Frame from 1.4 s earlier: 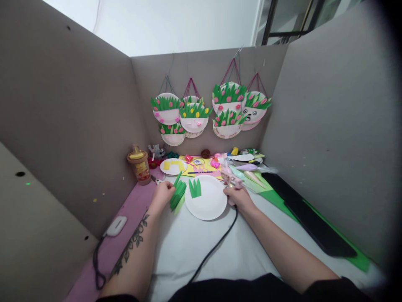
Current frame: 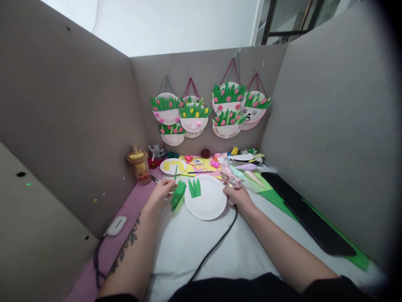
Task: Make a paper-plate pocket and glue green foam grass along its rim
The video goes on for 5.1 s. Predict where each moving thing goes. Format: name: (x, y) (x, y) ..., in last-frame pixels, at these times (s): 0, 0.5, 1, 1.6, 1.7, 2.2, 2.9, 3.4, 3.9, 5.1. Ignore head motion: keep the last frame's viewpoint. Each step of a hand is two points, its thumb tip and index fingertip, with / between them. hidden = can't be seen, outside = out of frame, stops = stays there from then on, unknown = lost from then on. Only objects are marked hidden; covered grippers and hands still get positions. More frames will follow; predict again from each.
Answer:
pink hot glue gun: (231, 180) (231, 181) (228, 179) (219, 195) (217, 196) (217, 201) (216, 201) (215, 203) (214, 205) (230, 184)
long green foam grass blade: (175, 174) (172, 175) (181, 181) (188, 185) (189, 187) (192, 190) (192, 192) (189, 191) (186, 189) (183, 187)
left hand: (175, 182)/(175, 185) (174, 178)/(173, 177) (184, 182)/(181, 183) (191, 186)/(188, 189) (191, 187)/(190, 189) (194, 189)/(192, 190) (194, 189)/(193, 191) (192, 188)/(190, 190) (187, 184)/(185, 186) (182, 182)/(182, 184)
right hand: (224, 191)/(223, 184) (224, 191)/(223, 184) (226, 189)/(224, 183) (211, 202)/(210, 202) (210, 204)/(207, 205) (209, 211)/(200, 195) (208, 212)/(201, 200) (208, 213)/(200, 200) (208, 215)/(199, 201) (221, 191)/(220, 186)

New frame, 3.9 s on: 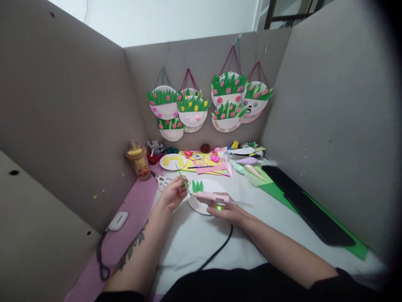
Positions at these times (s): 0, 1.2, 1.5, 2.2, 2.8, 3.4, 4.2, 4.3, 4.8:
pink hot glue gun: (214, 199) (230, 178) (233, 177) (239, 173) (244, 183) (241, 185) (240, 186) stops
white paper-plate pocket with green grass: (206, 195) (206, 195) (206, 191) (206, 184) (208, 182) (208, 182) (206, 183) stops
long green foam grass blade: (185, 185) (183, 182) (186, 183) (183, 174) (189, 184) (190, 182) (189, 181) (189, 180) (193, 179)
left hand: (187, 180)/(184, 181) (181, 178)/(181, 179) (186, 181)/(185, 182) (188, 177)/(186, 180) (187, 184)/(189, 185) (190, 183)/(193, 183) (190, 183)/(192, 181) (191, 183)/(193, 183) (194, 185)/(195, 187)
right hand: (207, 209)/(198, 195) (220, 185)/(220, 180) unknown

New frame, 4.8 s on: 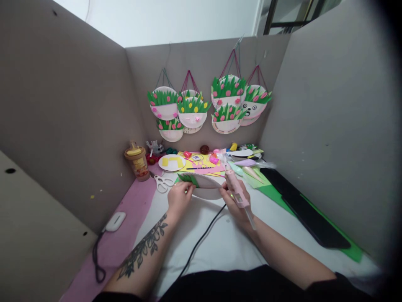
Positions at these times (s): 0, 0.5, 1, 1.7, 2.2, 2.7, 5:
pink hot glue gun: (236, 189) (235, 189) (235, 189) (242, 178) (238, 177) (242, 175) hidden
white paper-plate pocket with green grass: (205, 186) (205, 187) (205, 187) (206, 183) (201, 185) (207, 183) (205, 200)
left hand: (193, 186)/(194, 188) (193, 186)/(194, 188) (193, 186)/(192, 189) (190, 182)/(179, 175) (196, 187)/(189, 177) (190, 185)/(188, 182) (164, 188)/(167, 187)
right hand: (222, 189)/(224, 185) (222, 189)/(223, 186) (221, 190)/(223, 187) (225, 181)/(231, 177) (223, 183)/(227, 179) (227, 179)/(232, 175) unknown

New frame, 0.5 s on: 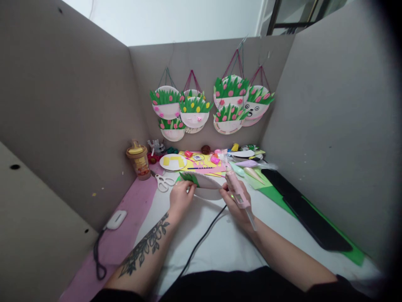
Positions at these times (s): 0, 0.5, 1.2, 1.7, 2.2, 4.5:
pink hot glue gun: (237, 190) (236, 189) (243, 178) (240, 178) (243, 175) hidden
white paper-plate pocket with green grass: (206, 187) (206, 187) (207, 183) (203, 184) (208, 183) (206, 200)
left hand: (194, 185)/(195, 187) (194, 185)/(193, 188) (192, 182)/(180, 174) (197, 186)/(191, 176) (192, 184)/(189, 181) (165, 187)/(168, 186)
right hand: (223, 189)/(225, 186) (222, 190)/(224, 187) (226, 181)/(233, 177) (224, 183)/(229, 180) (228, 180)/(233, 175) unknown

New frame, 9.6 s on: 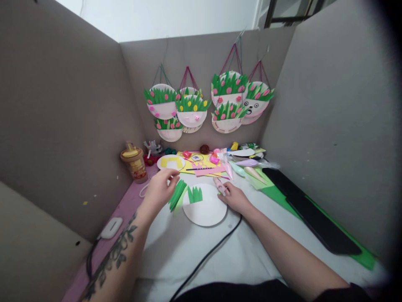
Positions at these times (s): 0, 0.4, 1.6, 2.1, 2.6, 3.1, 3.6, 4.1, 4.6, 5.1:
pink hot glue gun: (220, 186) (220, 188) (219, 191) (217, 191) (216, 191) (218, 188) (225, 189) (218, 199) stops
long green foam grass blade: hidden hidden hidden hidden (177, 191) (180, 185) (199, 187) (194, 191) stops
left hand: (175, 175)/(176, 172) (177, 195)/(173, 192) unknown
right hand: (220, 197)/(222, 193) (219, 198)/(221, 193) (219, 199)/(220, 194) (218, 199)/(220, 195) (217, 200)/(219, 195) (217, 195)/(219, 191) (215, 195)/(213, 194) (210, 208)/(214, 205) (210, 208)/(214, 206) (211, 209)/(216, 209)

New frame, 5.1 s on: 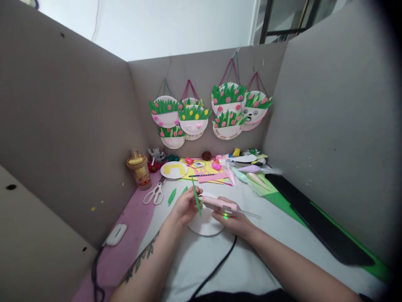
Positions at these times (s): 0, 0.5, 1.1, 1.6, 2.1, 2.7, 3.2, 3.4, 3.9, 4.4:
pink hot glue gun: (220, 205) (221, 207) (220, 210) (218, 212) (217, 213) (216, 215) (228, 195) (231, 188) (239, 182) (244, 189)
white paper-plate pocket with green grass: (206, 216) (206, 216) (206, 216) (206, 216) (206, 216) (206, 216) (206, 216) (205, 212) (207, 201) (207, 195)
long green foam grass blade: (197, 196) (195, 195) (191, 193) (189, 193) (189, 194) (190, 192) (185, 190) (185, 190) (180, 180) (188, 183)
left hand: (200, 192)/(198, 192) (198, 190)/(195, 190) (194, 187)/(191, 187) (192, 187)/(190, 186) (192, 186)/(189, 186) (192, 186)/(189, 186) (186, 191)/(181, 192) (185, 192)/(181, 192) (182, 180)/(179, 182) (193, 189)/(193, 188)
right hand: (215, 213)/(220, 213) (214, 214)/(220, 214) (215, 216)/(216, 218) (215, 220)/(210, 220) stops

